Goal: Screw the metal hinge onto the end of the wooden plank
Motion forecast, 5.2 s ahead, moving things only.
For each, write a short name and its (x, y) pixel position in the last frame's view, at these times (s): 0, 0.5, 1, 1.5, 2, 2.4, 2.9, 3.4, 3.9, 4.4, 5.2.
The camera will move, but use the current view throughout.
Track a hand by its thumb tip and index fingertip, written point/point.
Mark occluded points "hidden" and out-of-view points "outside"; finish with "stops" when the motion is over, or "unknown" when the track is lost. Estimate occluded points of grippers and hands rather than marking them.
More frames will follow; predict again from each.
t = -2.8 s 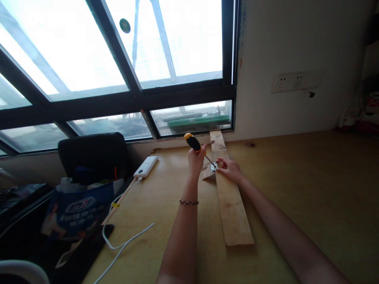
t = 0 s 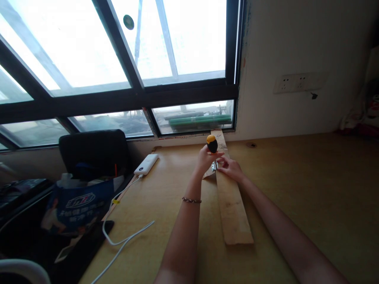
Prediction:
black and yellow screwdriver: (213, 150) (213, 146) (216, 147) (211, 148) (211, 148) (197, 139) (192, 146) (215, 197) (228, 206) (265, 173) (284, 184)
left hand: (223, 153)/(216, 152) (219, 151)/(216, 145) (218, 150)/(218, 144) (216, 153)/(212, 149) (215, 154)/(212, 148) (204, 143)/(199, 139) (196, 145)/(193, 146) (211, 196)/(216, 192) (224, 207)/(232, 202) (213, 195)/(217, 194) (212, 195)/(215, 194)
right hand: (218, 169)/(218, 158) (219, 169)/(218, 157) (219, 169)/(218, 157) (219, 169)/(218, 157) (219, 168)/(219, 157) (219, 168)/(219, 157) (222, 169)/(221, 159) (242, 191)/(235, 191) (227, 219)/(224, 206) (262, 178)/(264, 175) (284, 189)/(286, 187)

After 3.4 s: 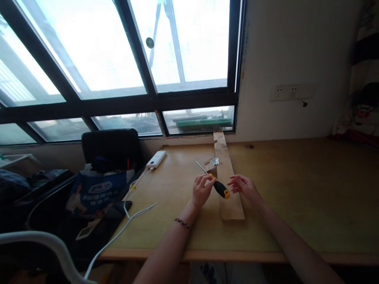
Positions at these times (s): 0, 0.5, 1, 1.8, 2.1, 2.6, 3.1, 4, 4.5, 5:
black and yellow screwdriver: (215, 182) (225, 189) (257, 166) (275, 178) stops
small wood piece with metal hinge: (211, 166) (211, 166) (211, 166) (211, 166) (211, 166) (211, 166) (211, 166) (208, 163) (207, 160) (210, 157)
left hand: (212, 183)/(216, 179) (222, 191)/(228, 186) (213, 183)/(217, 182) (213, 183)/(215, 183) (212, 183)/(214, 183) (212, 183)/(214, 183) (214, 180)/(215, 179) (214, 172)/(210, 165) (215, 173)/(208, 164) (215, 168)/(211, 162)
right hand: (236, 178)/(231, 179) (224, 197)/(222, 190) (254, 170)/(256, 169) (274, 182)/(277, 180) (275, 182)/(277, 181) (271, 179)/(277, 180) (249, 170)/(247, 167) (224, 168)/(219, 160) (224, 168)/(220, 160) (229, 166)/(226, 156)

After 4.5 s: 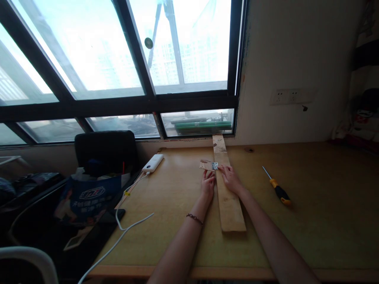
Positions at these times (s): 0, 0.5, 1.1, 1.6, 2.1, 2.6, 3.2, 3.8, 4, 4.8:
small wood piece with metal hinge: (207, 165) (210, 162) (222, 162) (222, 162) (222, 161) (222, 162) (221, 161) (209, 163) (207, 165) (208, 168)
left hand: (214, 179)/(207, 169) (215, 174)/(210, 167) (218, 177)/(216, 170) (218, 177)/(212, 167) (218, 176)/(212, 167) (216, 177)/(213, 168) (225, 179)/(221, 167) (213, 174)/(210, 168) (210, 175)/(208, 169) unknown
right hand: (223, 174)/(220, 165) (229, 172)/(227, 161) (241, 166)/(241, 160) (226, 171)/(225, 165) (225, 172)/(226, 163) (233, 168)/(235, 160) (225, 171)/(227, 157) (230, 174)/(234, 166) stops

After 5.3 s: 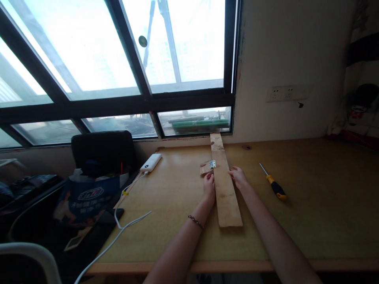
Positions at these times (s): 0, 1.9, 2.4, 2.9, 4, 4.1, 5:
long wooden plank: (223, 180) (278, 176) (316, 147) (302, 142) (298, 141) (299, 141) (297, 154)
small wood piece with metal hinge: (206, 168) (246, 162) (285, 141) (277, 132) (274, 136) (275, 136) (273, 146)
left hand: (213, 175)/(212, 173) (277, 194)/(268, 182) (312, 167)/(302, 162) (299, 157)/(296, 160) (297, 164)/(297, 165) (293, 165)/(293, 164) (213, 177)/(214, 175)
right hand: (228, 172)/(231, 166) (288, 187)/(279, 191) (317, 163)/(308, 169) (299, 151)/(294, 157) (300, 151)/(295, 157) (303, 151)/(297, 157) (305, 156)/(300, 164)

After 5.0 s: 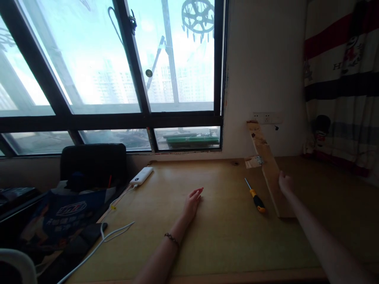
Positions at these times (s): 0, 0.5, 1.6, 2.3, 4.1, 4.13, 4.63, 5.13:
long wooden plank: (271, 170) (268, 159) stops
small wood piece with metal hinge: (252, 163) (252, 154) stops
left hand: (199, 190)/(201, 188) (197, 192)/(199, 190) (200, 193)/(201, 189) (206, 196)/(208, 188) (209, 201)/(213, 203) stops
right hand: (280, 172)/(278, 180) (279, 164)/(277, 172) unknown

